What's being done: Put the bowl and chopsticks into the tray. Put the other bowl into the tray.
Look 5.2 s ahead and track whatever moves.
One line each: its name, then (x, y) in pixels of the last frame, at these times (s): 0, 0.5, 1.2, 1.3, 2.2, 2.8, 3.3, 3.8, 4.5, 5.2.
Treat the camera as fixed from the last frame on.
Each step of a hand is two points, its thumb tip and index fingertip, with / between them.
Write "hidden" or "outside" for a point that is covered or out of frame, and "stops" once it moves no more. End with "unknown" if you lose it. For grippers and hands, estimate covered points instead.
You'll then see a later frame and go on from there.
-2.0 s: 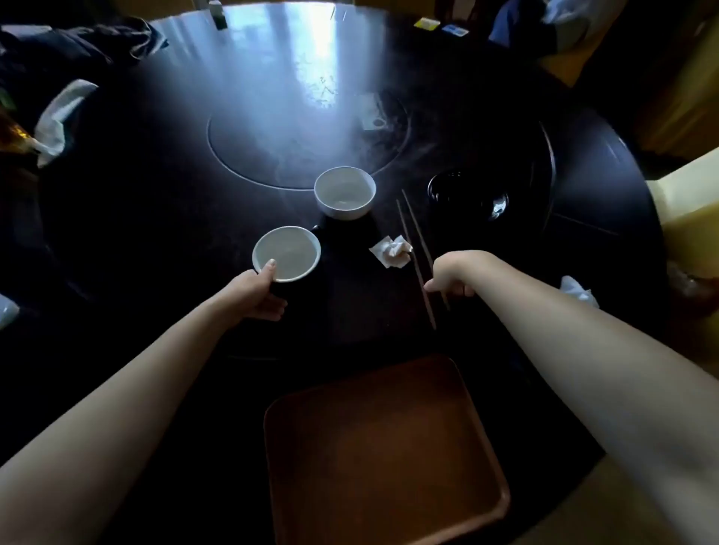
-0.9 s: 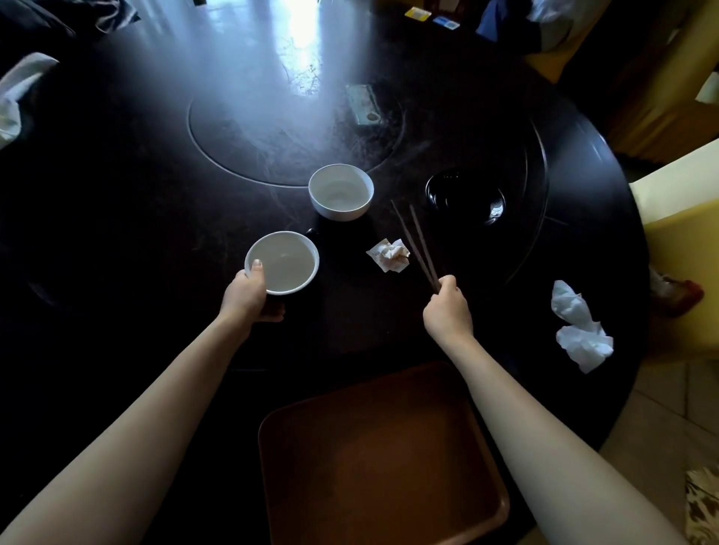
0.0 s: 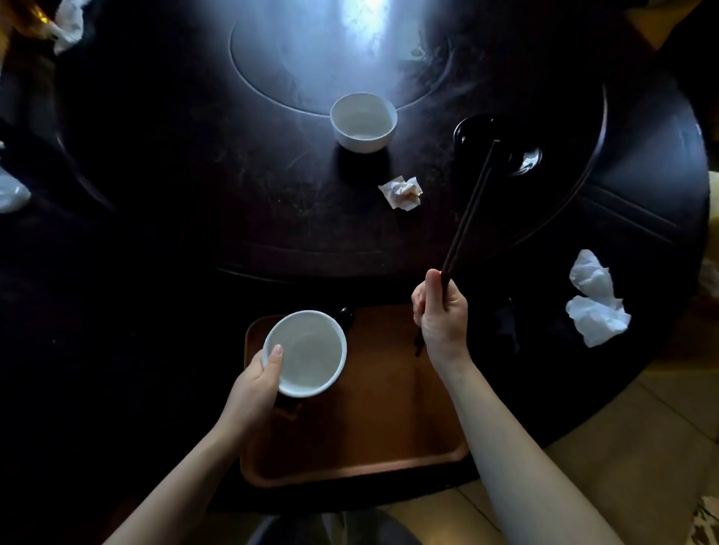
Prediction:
cup with white inside and black handle: (306, 354) (290, 380) (295, 391) (295, 391) (295, 391) (297, 361) stops
pair of dark chopsticks: (456, 247) (402, 278) (336, 293) (333, 293) (346, 332) (358, 324) hidden hidden hidden hidden
white bowl: (364, 122) (364, 122) (364, 122) (364, 122) (364, 122) (364, 122) (364, 122) (363, 122) (358, 131) (294, 255)
black saucer: (498, 146) (498, 146) (498, 146) (498, 146) (498, 146) (498, 146) (498, 146) (498, 146) (489, 152) (431, 353)
left hand: (278, 343)/(289, 344) (263, 372)/(270, 366) (321, 331)/(303, 280) (350, 320)/(350, 284) (262, 355)/(258, 333) (259, 342)/(265, 340) (299, 249)/(300, 257) (347, 123)/(348, 146) (338, 150)/(350, 148) (268, 278)/(282, 275)
right hand: (434, 269)/(424, 304) (397, 308)/(399, 338) (352, 318)/(362, 332) (344, 320)/(346, 329) (395, 333)/(387, 319) (391, 326)/(393, 319) (438, 266)/(437, 268) (513, 172)/(502, 184) (507, 187)/(509, 180) (468, 373)/(478, 376)

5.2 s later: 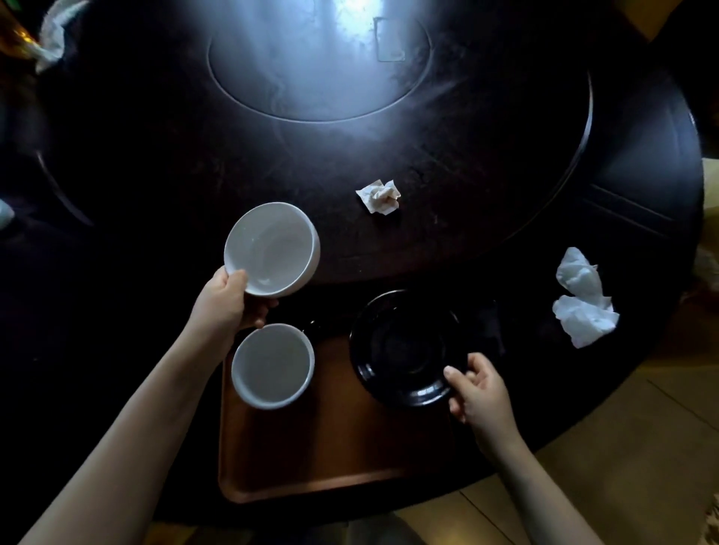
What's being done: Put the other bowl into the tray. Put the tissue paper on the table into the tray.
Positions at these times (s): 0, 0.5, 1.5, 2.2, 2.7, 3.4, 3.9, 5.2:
white bowl: (272, 249) (260, 295) (375, 353) stops
black saucer: (407, 347) (375, 360) (381, 356) (392, 360) (392, 360) hidden hidden hidden
stained crumpled tissue: (379, 197) (379, 197) (379, 197) (379, 197) (379, 197) (398, 186) (389, 193) (448, 286)
large white tissue: (585, 319) (585, 319) (585, 319) (585, 319) (585, 319) (574, 313) (572, 277) (553, 301)
left hand: (245, 272)/(261, 269) (229, 312)/(246, 311) (352, 365)/(354, 355) (367, 348)/(365, 325) (415, 228)/(398, 210) (401, 190)/(391, 184) (392, 186)/(380, 182) (442, 274)/(443, 278)
right hand: (448, 368)/(456, 370) (407, 374)/(408, 374) (423, 367)/(423, 355) (437, 373)/(435, 354) (565, 321)/(560, 316) (580, 315)/(581, 306) (585, 269)/(605, 251) (550, 290)/(544, 284)

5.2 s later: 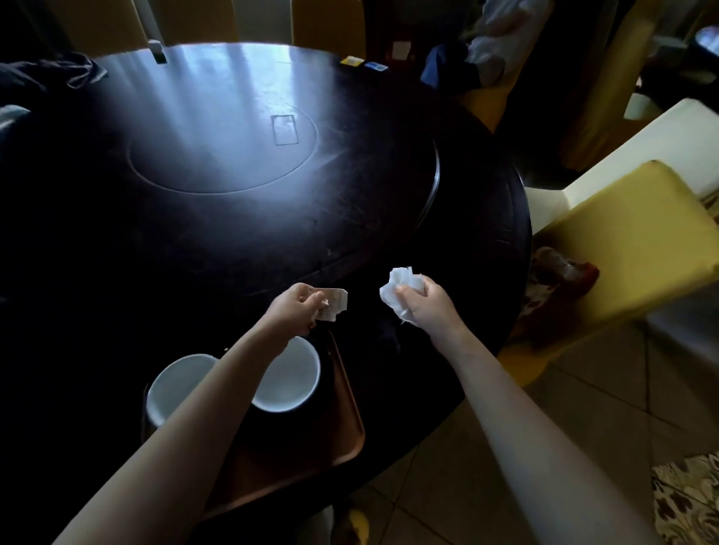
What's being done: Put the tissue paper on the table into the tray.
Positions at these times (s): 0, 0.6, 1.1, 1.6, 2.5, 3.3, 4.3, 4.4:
stained crumpled tissue: (330, 303) (229, 480) (188, 478) (203, 457) (211, 470) (203, 467) stops
large white tissue: (401, 294) (271, 434) (232, 482) (235, 465) (259, 460) (232, 463) (327, 419) (337, 416)
small white tissue: hidden hidden hidden hidden hidden hidden (322, 364) (338, 358)
left hand: (321, 294)/(324, 297) (214, 476)/(214, 476) (167, 483)/(160, 460) (199, 470)/(202, 447) (187, 484)/(195, 457) (181, 496)/(165, 448) (315, 394)/(317, 372) (321, 387)/(324, 367)
right hand: (397, 287)/(396, 285) (261, 437)/(277, 449) (229, 477)/(225, 465) (252, 466)/(246, 423) (271, 469)/(273, 445) (231, 442)/(233, 427) (330, 362)/(322, 359) (346, 357)/(338, 353)

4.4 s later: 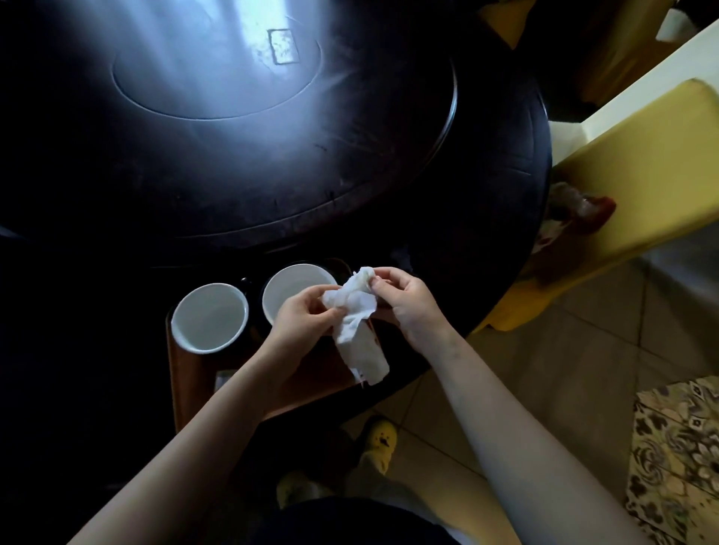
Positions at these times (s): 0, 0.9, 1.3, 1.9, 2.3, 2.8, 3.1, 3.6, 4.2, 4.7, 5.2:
small white tissue: (359, 282) (403, 236) (393, 233) (404, 265) (413, 280) (422, 241) (420, 272) (423, 303) (434, 248) (378, 256) (421, 322)
left hand: (344, 309)/(346, 291) (387, 351)/(364, 327) (422, 336)/(397, 312) (432, 352)/(403, 323) (433, 350)/(403, 321) (432, 352)/(404, 322) (433, 351)/(405, 323) (432, 350)/(401, 327) stops
right hand: (369, 280)/(360, 277) (408, 239)/(399, 236) (393, 235)/(392, 238) (419, 273)/(407, 267) (432, 293)/(418, 284) (426, 240)/(420, 232) (429, 273)/(421, 269) (437, 307)/(423, 302) (434, 259)/(427, 249) (380, 251)/(372, 245) (433, 318)/(418, 316)

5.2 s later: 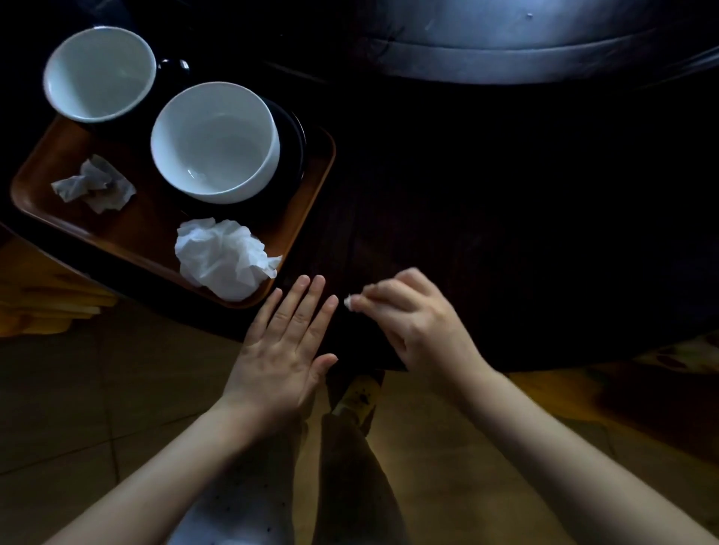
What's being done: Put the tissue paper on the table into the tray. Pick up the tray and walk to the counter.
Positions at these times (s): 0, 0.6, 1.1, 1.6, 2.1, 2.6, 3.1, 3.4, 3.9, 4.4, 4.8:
large white tissue: (225, 258) (225, 258) (225, 258) (225, 258) (225, 258) (225, 258) (225, 258) (202, 256) (195, 255) stops
small white tissue: (351, 302) (422, 347) (406, 252) (353, 369) (308, 344) (115, 218) (141, 217) stops
brown tray: (178, 182) (178, 182) (178, 182) (178, 182) (178, 182) (178, 182) (178, 182) (178, 182) (173, 176) (170, 176) (164, 175)
left hand: (334, 345)/(327, 292) (334, 344)/(326, 291) (334, 344)/(326, 291) (333, 343)/(322, 291) (270, 333)/(297, 303) outside/(11, 163) (38, 138)/(51, 117) (41, 133)/(51, 114) (50, 130)/(59, 116) (49, 63)/(66, 73) (49, 44)/(79, 105)
right hand: (371, 311)/(357, 291) (436, 344)/(423, 333) (418, 252)/(423, 244) (362, 378)/(362, 364) (310, 351)/(311, 339) (115, 224)/(116, 215) (132, 211)/(128, 188) (179, 263)/(201, 245) (213, 237)/(233, 219) (306, 205)/(326, 219) (304, 202)/(322, 217)

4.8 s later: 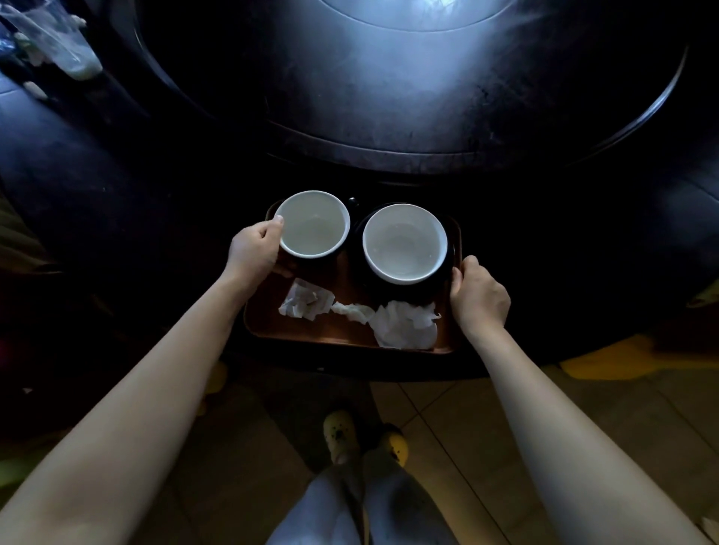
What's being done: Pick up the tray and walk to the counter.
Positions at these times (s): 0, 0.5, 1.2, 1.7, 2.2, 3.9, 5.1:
cup with white inside and black handle: (312, 225) (308, 245) (308, 245) (308, 245) (313, 236) outside hidden
white bowl: (404, 244) (404, 244) (404, 244) (404, 244) (410, 245) outside hidden
black saucer: (406, 253) (406, 253) (406, 253) (406, 253) (409, 259) outside hidden
stained crumpled tissue: (307, 300) (307, 300) (307, 300) (307, 300) (308, 298) (697, 413) hidden
large white tissue: (404, 325) (404, 325) (404, 325) (404, 325) (411, 329) outside hidden
small white tissue: (353, 311) (353, 311) (353, 311) (353, 311) (357, 313) (708, 506) hidden
brown tray: (354, 278) (354, 278) (354, 279) (355, 279) (362, 280) outside hidden
left hand: (281, 214)/(285, 248) (261, 231)/(268, 250) (262, 254)/(258, 251) (262, 252)/(257, 259) (262, 247)/(262, 254) (700, 245)/(690, 242) unknown
right hand: (459, 266)/(469, 272) (465, 263)/(471, 267) (458, 263)/(465, 253) (451, 264)/(463, 275) (470, 264)/(465, 273) outside unknown

